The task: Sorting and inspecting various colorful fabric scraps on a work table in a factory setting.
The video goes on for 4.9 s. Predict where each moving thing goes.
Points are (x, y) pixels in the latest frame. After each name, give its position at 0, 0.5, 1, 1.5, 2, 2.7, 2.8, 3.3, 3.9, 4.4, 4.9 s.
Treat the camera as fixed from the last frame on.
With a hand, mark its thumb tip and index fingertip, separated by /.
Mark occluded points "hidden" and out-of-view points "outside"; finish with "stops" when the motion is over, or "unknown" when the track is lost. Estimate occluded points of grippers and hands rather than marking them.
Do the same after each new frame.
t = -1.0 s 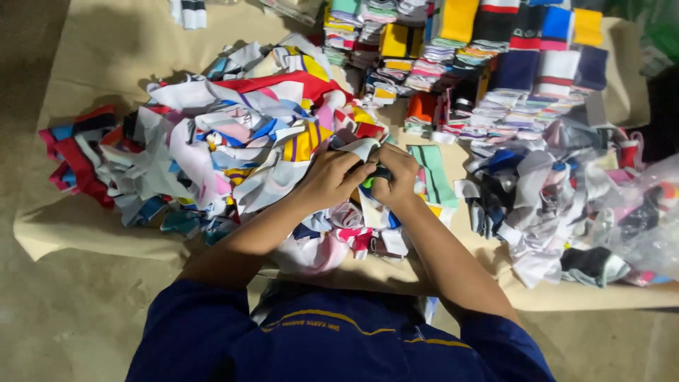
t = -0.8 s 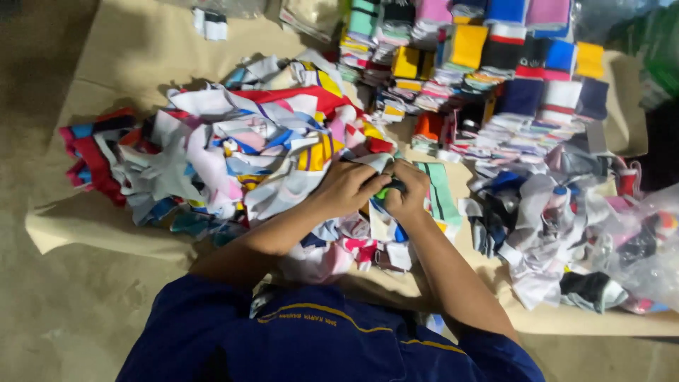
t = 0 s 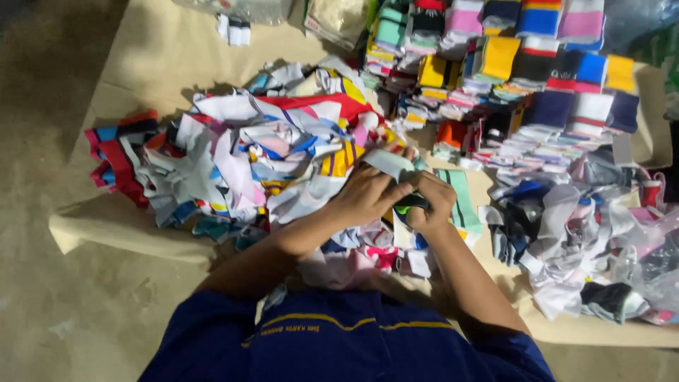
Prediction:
pale mint fabric strip with lime green and black ends: (394, 170) (384, 157) (383, 151) (388, 154) (368, 139) (369, 167) (358, 160) (409, 172) (403, 178) (404, 173) (398, 161)
left hand: (417, 188)/(409, 168) (344, 104)/(347, 104) (347, 122)/(346, 112) (377, 151)/(380, 151) (356, 135)/(365, 128) (334, 110)/(345, 116) (309, 94)/(322, 100) (415, 174)/(422, 159) (404, 162)/(391, 171) (400, 154)/(387, 165) (384, 133)/(376, 149)
right hand: (421, 190)/(408, 200) (432, 193)/(410, 202) (433, 179)/(428, 162) (389, 162)/(390, 128) (355, 155)/(357, 147) (406, 189)/(408, 192) (416, 183)/(413, 184) (404, 173)/(406, 183) (410, 168)/(411, 178) (409, 171)/(412, 179) (411, 166)/(413, 172)

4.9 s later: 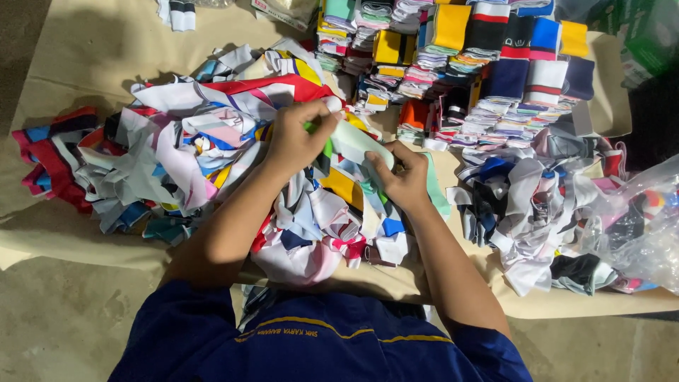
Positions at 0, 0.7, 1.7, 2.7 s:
pale mint fabric strip with lime green and black ends: (355, 144) (362, 139) (367, 132) (368, 130)
left hand: (337, 115)/(330, 133) (339, 115)/(334, 94) (341, 111)/(336, 133) (348, 134)/(365, 129)
right hand: (370, 149)/(372, 156) (378, 152)/(392, 154) (396, 145)/(400, 142) (393, 143)/(389, 133)

